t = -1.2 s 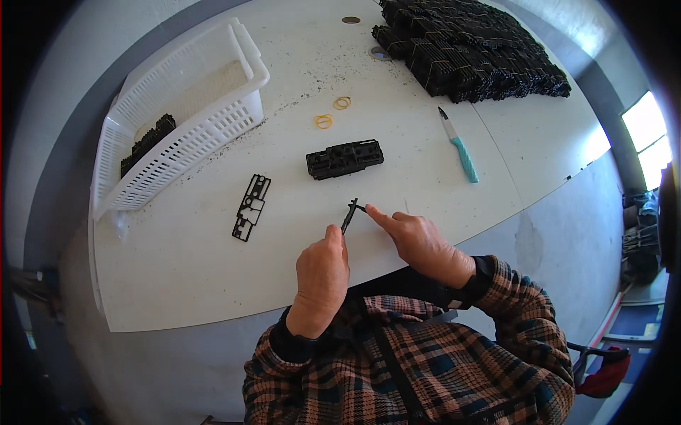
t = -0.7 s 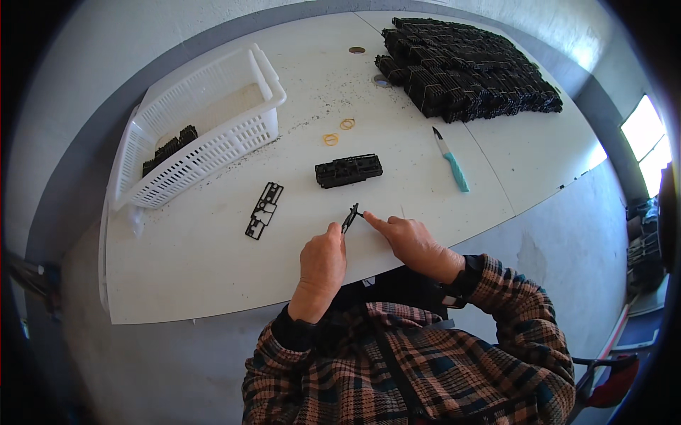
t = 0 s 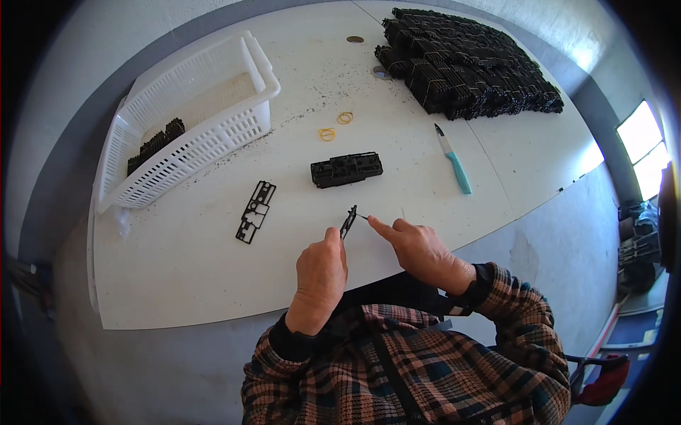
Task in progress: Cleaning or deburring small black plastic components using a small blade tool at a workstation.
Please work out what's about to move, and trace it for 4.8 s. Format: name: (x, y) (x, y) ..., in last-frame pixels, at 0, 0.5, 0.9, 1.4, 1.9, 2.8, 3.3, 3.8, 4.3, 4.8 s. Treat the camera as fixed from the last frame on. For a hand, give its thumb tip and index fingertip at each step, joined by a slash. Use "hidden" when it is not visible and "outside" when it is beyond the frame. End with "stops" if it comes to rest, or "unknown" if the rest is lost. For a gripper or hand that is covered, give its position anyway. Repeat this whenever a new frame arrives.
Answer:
flat black plastic frame: (347, 224) (348, 226) (343, 224) (341, 224) (341, 226) (354, 233) (357, 235) (359, 239) stops
small thin blade tool: (366, 218) (362, 219) (363, 221) (363, 222) (359, 220) (379, 252) (370, 253) (368, 258) (372, 257) (374, 259)
left hand: (339, 242)/(332, 245) (340, 243)/(333, 246) (334, 239)/(329, 242) (333, 240)/(326, 244) (332, 242)/(326, 246) (352, 227)/(343, 228) (356, 232)/(347, 231) (359, 237)/(351, 236) (353, 239)/(345, 240) (357, 242)/(348, 244)
right hand: (399, 243)/(373, 218) (394, 246)/(369, 217) (395, 245)/(370, 220) (395, 242)/(372, 221) (389, 244)/(368, 219) (406, 277)/(389, 250) (400, 280)/(379, 248) (402, 288)/(378, 253) stops

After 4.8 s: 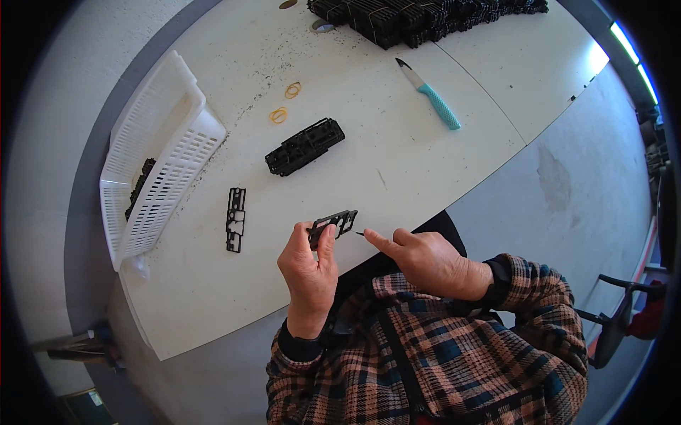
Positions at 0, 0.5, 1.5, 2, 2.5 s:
flat black plastic frame: (332, 226) (331, 227) (328, 228) (304, 232) (293, 235)
left hand: (330, 226)/(321, 230) (330, 226)/(320, 231) (323, 227)/(316, 234) (297, 232)/(294, 240) (282, 237)/(285, 243)
right hand: (407, 258)/(368, 230) (405, 255)/(367, 228) (404, 252)/(369, 223) (405, 253)/(375, 235) (405, 237)/(378, 222)

